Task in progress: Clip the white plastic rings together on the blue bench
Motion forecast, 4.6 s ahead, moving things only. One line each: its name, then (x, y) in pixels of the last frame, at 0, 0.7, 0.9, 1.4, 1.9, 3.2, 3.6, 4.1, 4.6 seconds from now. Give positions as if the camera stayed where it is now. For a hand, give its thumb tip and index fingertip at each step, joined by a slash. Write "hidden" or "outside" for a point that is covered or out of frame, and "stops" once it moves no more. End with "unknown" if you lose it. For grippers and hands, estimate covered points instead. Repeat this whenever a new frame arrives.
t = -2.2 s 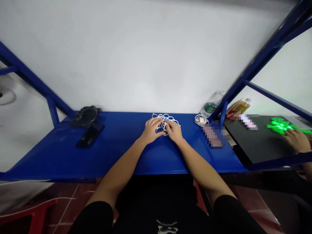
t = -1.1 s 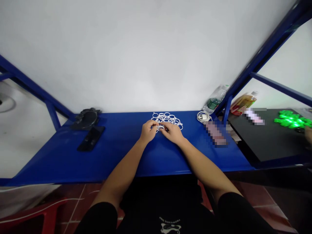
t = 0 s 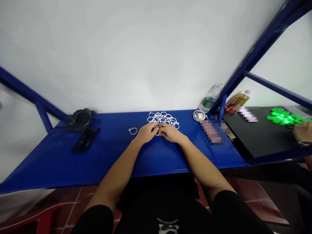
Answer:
white plastic ring: (158, 131) (155, 127) (156, 127) (158, 129) (130, 126) (126, 133) stops
white plastic ring: hidden hidden hidden hidden (151, 130) (157, 128) (158, 129) (158, 128) (131, 125)
left hand: (157, 128)/(159, 125) (154, 124)/(156, 124) (156, 125)/(158, 125) (158, 127)/(161, 127) (130, 122)/(132, 122) (157, 129)/(160, 130) (157, 127)/(156, 129) (157, 128)/(157, 130) (137, 123)/(133, 127)
right hand: (162, 133)/(159, 135) (159, 128)/(157, 124) (159, 126)/(158, 127) (163, 127)/(160, 130) (155, 134)/(151, 128) (159, 128)/(159, 127) (160, 127)/(157, 127) (162, 128)/(157, 129) (174, 118)/(170, 114)

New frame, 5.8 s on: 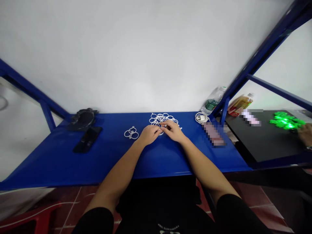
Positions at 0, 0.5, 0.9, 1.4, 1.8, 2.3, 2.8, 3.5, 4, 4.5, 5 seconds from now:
white plastic ring: (161, 131) (161, 131) (161, 131) (146, 126) (138, 130) (138, 130) (138, 130) (138, 130) hidden hidden hidden
white plastic ring: hidden hidden hidden (170, 122) (168, 125) (165, 123) (161, 131) (161, 132) (138, 129) hidden hidden
white plastic ring: hidden hidden hidden hidden hidden hidden (179, 130) (179, 130) (178, 130) (172, 132) (160, 134)
left hand: (161, 130)/(159, 135) (161, 130)/(160, 133) (161, 131)/(160, 134) (151, 125)/(152, 123) (140, 126)/(138, 127) (160, 130)/(161, 123) (162, 133)/(157, 136) (162, 134)/(158, 136) (147, 127)/(138, 131) (159, 129)/(158, 126) (160, 131)/(159, 133)
right hand: (162, 128)/(159, 126) (163, 130)/(159, 129) (165, 130)/(161, 130) (170, 124)/(166, 122) (168, 128)/(164, 125) (167, 125)/(164, 124) (163, 133)/(161, 132) (164, 133)/(162, 135) (183, 126)/(179, 122) (176, 131)/(174, 131) (164, 133)/(162, 132)

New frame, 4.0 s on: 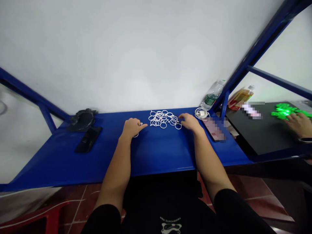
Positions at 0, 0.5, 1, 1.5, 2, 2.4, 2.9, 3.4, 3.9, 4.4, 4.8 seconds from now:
white plastic ring: (178, 126) (172, 128) (160, 131) (157, 129) (136, 125) hidden hidden hidden hidden hidden hidden
white plastic ring: (163, 125) (163, 125) (163, 125) (163, 125) (163, 125) (159, 127) (159, 128) (161, 126) (139, 124) hidden hidden
white plastic ring: hidden hidden hidden hidden hidden hidden hidden hidden (172, 122) (167, 123) (161, 125)
left hand: (146, 124)/(138, 129) (159, 126)/(158, 123) (160, 128)/(159, 129) (158, 126)/(158, 127) (136, 124)/(137, 121) (157, 125)/(158, 121) (158, 127)/(160, 126) (158, 127)/(161, 126) (139, 122)/(140, 124) (147, 121)/(148, 119) (159, 126)/(160, 126)
right hand: (183, 121)/(179, 118) (176, 127)/(174, 127) (164, 129)/(161, 128) (167, 125)/(161, 123) (165, 128)/(162, 126) (161, 128)/(158, 129) (162, 128)/(157, 124) (166, 125)/(160, 123) (178, 123)/(172, 117) (169, 127)/(163, 124) (161, 125)/(159, 123)

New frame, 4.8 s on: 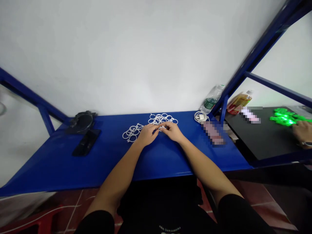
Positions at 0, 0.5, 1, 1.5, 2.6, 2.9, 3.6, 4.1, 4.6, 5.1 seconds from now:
white plastic ring: (160, 129) (159, 133) (157, 129) (160, 131) (142, 129) hidden hidden hidden hidden hidden
white plastic ring: hidden hidden hidden hidden hidden (158, 127) (159, 130) (159, 128) (156, 130) (151, 131)
left hand: (159, 130)/(159, 129) (157, 129)/(158, 132) (155, 128)/(159, 125) (159, 130)/(162, 128) (136, 127)/(141, 122) (143, 128)/(144, 126) (143, 129)/(144, 123) (156, 128)/(159, 125) (154, 127)/(156, 126) (148, 127)/(151, 129)
right hand: (160, 129)/(158, 126) (161, 129)/(158, 128) (158, 131)/(157, 128) (164, 130)/(159, 129) (165, 126)/(161, 123) (159, 135)/(154, 129) (162, 130)/(157, 125) (159, 131)/(157, 121) (158, 134)/(153, 124) (155, 136)/(151, 129)

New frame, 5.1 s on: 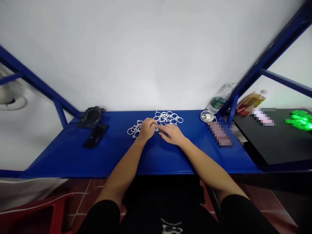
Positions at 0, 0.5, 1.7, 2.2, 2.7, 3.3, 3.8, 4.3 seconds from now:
white plastic ring: (156, 128) (145, 125) hidden hidden hidden hidden hidden hidden
white plastic ring: hidden (163, 128) (158, 125) (144, 120) hidden hidden hidden hidden
white plastic ring: hidden hidden hidden (158, 125) (160, 132) (164, 128) (147, 121) hidden
left hand: (153, 124)/(156, 126) (143, 123)/(146, 125) (155, 124)/(157, 122) (138, 119)/(141, 121) (141, 121)/(144, 123) (162, 125)/(163, 127) (149, 118)/(151, 118) (151, 121)/(155, 120)
right hand: (160, 134)/(155, 127) (165, 128)/(162, 125) (161, 129)/(158, 124) (156, 134)/(154, 122) (162, 135)/(157, 131) (167, 128)/(164, 129) (174, 120)/(169, 114) (170, 121)/(169, 116)

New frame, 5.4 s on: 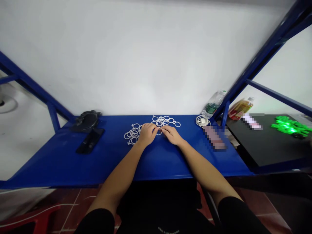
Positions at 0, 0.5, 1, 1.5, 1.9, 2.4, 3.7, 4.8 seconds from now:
white plastic ring: (159, 131) (161, 129) (152, 127) (144, 136) hidden hidden hidden hidden
white plastic ring: (177, 124) (177, 124) (177, 124) (176, 124) (164, 127) (161, 133) (160, 133) (147, 138)
left hand: (158, 127)/(157, 130) (160, 128)/(159, 132) (157, 127)/(154, 130) (147, 121)/(146, 124) (161, 130)/(162, 126) (160, 129)/(159, 133) (160, 129)/(158, 132) (154, 125)/(147, 128)
right hand: (162, 129)/(160, 131) (165, 131)/(162, 132) (167, 127)/(162, 121) (177, 125)/(176, 121) (165, 126)/(163, 122) (163, 130)/(163, 130) (163, 130)/(161, 130) (166, 130)/(162, 125)

